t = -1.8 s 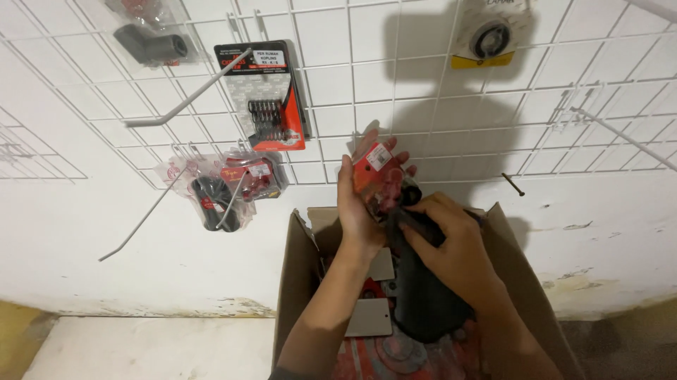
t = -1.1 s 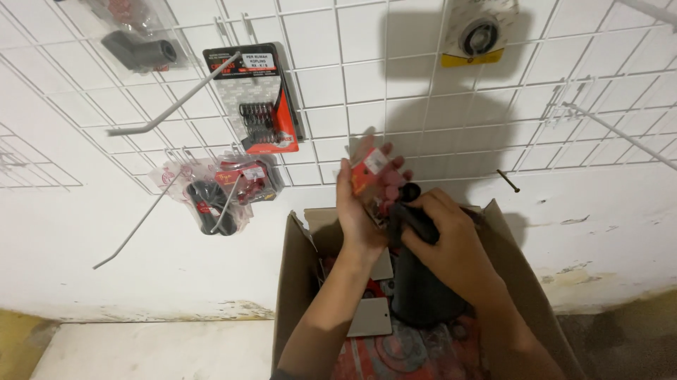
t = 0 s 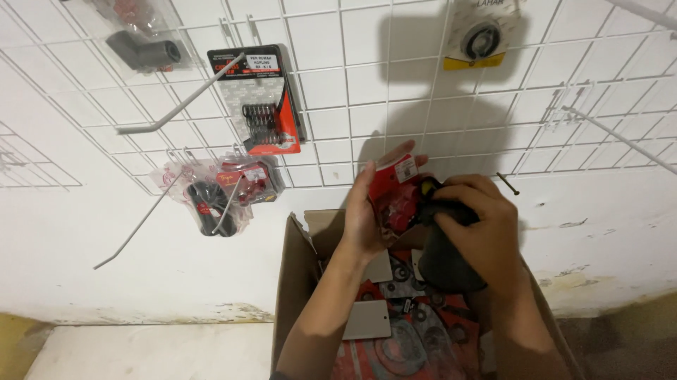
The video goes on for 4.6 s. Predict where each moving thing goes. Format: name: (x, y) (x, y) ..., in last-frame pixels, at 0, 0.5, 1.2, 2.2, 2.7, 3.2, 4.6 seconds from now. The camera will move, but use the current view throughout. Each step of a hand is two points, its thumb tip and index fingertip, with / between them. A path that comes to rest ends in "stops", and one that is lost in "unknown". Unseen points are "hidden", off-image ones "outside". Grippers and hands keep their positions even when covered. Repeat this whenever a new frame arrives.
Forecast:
red blister pack of small parts: (397, 194) (405, 214) (411, 205) (419, 185) (402, 183) (402, 201) (408, 187)
dark gray cloth: (443, 243) (432, 228) (458, 221) (447, 257) (407, 261) (426, 231) (409, 252)
left hand: (365, 161)/(407, 143) (404, 168)/(437, 158) (437, 205)/(439, 171) (434, 196)/(428, 182) (379, 175)/(392, 161) (402, 176)/(412, 189) (386, 182)/(396, 167)
right hand: (438, 216)/(435, 201) (425, 212)/(426, 194) (466, 192)/(469, 174) (438, 199)/(447, 191) (408, 262)/(398, 218) (429, 206)/(434, 182) (392, 239)/(397, 213)

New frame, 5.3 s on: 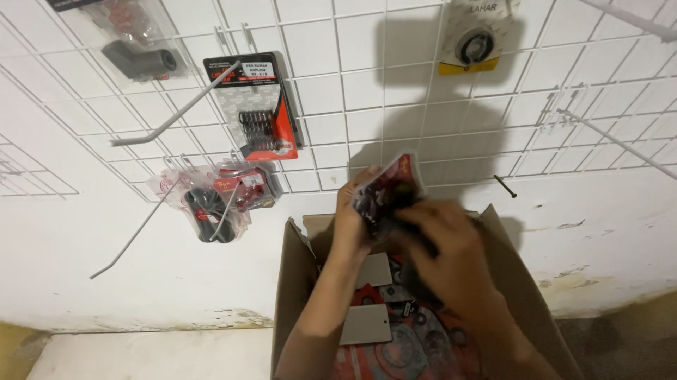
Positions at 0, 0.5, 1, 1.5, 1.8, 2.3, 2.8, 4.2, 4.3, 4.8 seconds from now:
red blister pack of small parts: (387, 193) (392, 191) (401, 190) (387, 189) (391, 193) (396, 217) (386, 205) (391, 203) (406, 200) (417, 193)
dark gray cloth: (413, 248) (403, 265) (402, 260) (415, 266) (413, 257) (428, 232) (423, 243) (427, 227) (407, 231) (404, 241)
left hand: (371, 178)/(382, 170) (371, 181)/(382, 171) (383, 175)/(397, 188) (372, 176)/(385, 173) (378, 170)/(391, 183) (403, 180)/(412, 197) (385, 178)/(395, 194) (386, 177)/(401, 182) (398, 179)/(408, 186) (393, 183)/(407, 182)
right hand: (402, 239)/(402, 215) (386, 257)/(385, 231) (389, 247)/(391, 225) (399, 254)/(389, 230) (404, 240)/(395, 221) (427, 213)/(429, 197) (418, 226)/(420, 204) (424, 200)/(429, 185) (403, 222)/(404, 205) (404, 222)/(399, 205)

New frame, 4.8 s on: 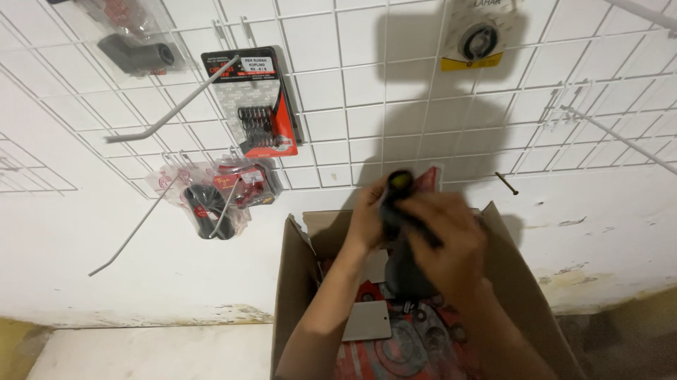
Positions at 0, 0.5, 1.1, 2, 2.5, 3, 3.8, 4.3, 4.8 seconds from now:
red blister pack of small parts: (418, 190) (400, 206) (418, 193) (392, 211) (391, 202) (380, 191) (395, 187) (386, 188) (390, 199)
dark gray cloth: (405, 239) (436, 216) (400, 246) (421, 217) (430, 220) (421, 233) (400, 252) (416, 258) (424, 223)
left hand: (394, 180)/(408, 179) (401, 174)/(411, 191) (398, 181)/(408, 191) (389, 180)/(403, 182) (383, 178)/(395, 189) (373, 159)/(382, 172) (379, 172)/(390, 188) (374, 162)/(385, 175) (388, 172)/(402, 184)
right hand: (405, 219)/(400, 203) (440, 190)/(440, 178) (394, 223)/(390, 211) (422, 195)/(425, 178) (426, 197)/(426, 182) (416, 218)/(410, 199) (390, 235)/(381, 222) (412, 227)/(403, 209) (427, 206)/(426, 188)

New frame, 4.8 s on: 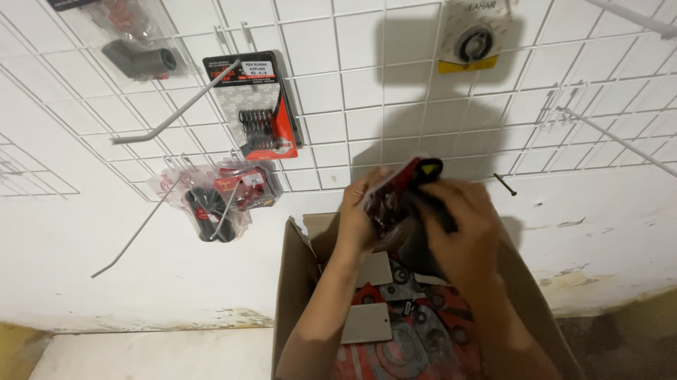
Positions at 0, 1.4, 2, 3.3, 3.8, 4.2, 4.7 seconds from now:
red blister pack of small parts: (389, 201) (419, 204) (404, 187) (414, 206) (414, 216) (421, 186) (410, 188)
dark gray cloth: (423, 224) (435, 256) (463, 219) (449, 208) (435, 213) (413, 215) (412, 206)
left hand: (386, 174)/(401, 185) (418, 193)/(428, 177) (390, 161)/(393, 140) (403, 177)/(424, 194) (410, 188)/(438, 168) (412, 174)/(428, 193) (373, 160)/(427, 162)
right hand: (425, 207)/(424, 190) (431, 201)/(439, 175) (467, 183)/(484, 159) (460, 208)/(440, 183) (442, 211)/(424, 192) (426, 224)/(400, 209) (423, 225)/(391, 224)

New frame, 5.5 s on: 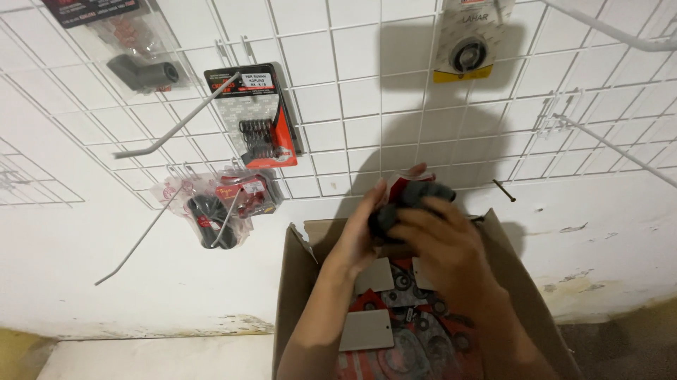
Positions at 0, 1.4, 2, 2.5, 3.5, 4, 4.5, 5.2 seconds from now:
red blister pack of small parts: (400, 192) (370, 193) (376, 193) (382, 187) (391, 207) (396, 201) (403, 197) (405, 232)
dark gray cloth: (407, 209) (414, 248) (422, 255) (395, 239) (434, 212) (420, 210) (419, 207) (432, 221)
left hand: (377, 178)/(401, 183) (355, 187)/(361, 159) (347, 186)/(364, 157) (360, 183)/(383, 153) (363, 177)/(411, 167) (388, 160)/(413, 166) (376, 181)/(398, 182) (404, 198)/(413, 185)
right hand: (419, 229)/(391, 228) (421, 254)/(404, 221) (424, 234)/(416, 209) (412, 248)/(389, 230) (445, 216)/(417, 203) (427, 225)/(406, 222) (432, 226)/(398, 220) (443, 227)/(421, 212)

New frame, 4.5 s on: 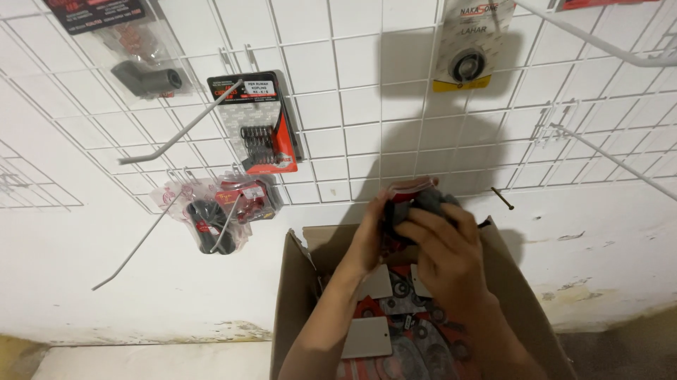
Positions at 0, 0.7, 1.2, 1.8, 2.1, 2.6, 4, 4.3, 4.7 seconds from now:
red blister pack of small parts: (403, 203) (405, 238) (403, 233) (408, 225) (397, 214) (391, 211) (392, 210) (399, 215) (392, 208)
dark gray cloth: (419, 213) (432, 227) (435, 234) (438, 222) (440, 241) (448, 258) (445, 258) (440, 248) (442, 251)
left hand: (376, 187)/(398, 188) (404, 204)/(413, 191) (400, 194)/(416, 189) (422, 222)/(427, 195) (397, 184)/(414, 194) (391, 180)/(399, 208) (380, 187)/(392, 209) (389, 191)/(397, 203) (374, 187)/(394, 191)
right hand: (432, 233)/(398, 226) (443, 233)/(421, 218) (444, 226)/(425, 211) (443, 227)/(422, 210) (442, 220)/(432, 206) (437, 226)/(433, 210) (439, 227)/(430, 213) (445, 227)/(435, 205) (444, 237)/(432, 209)

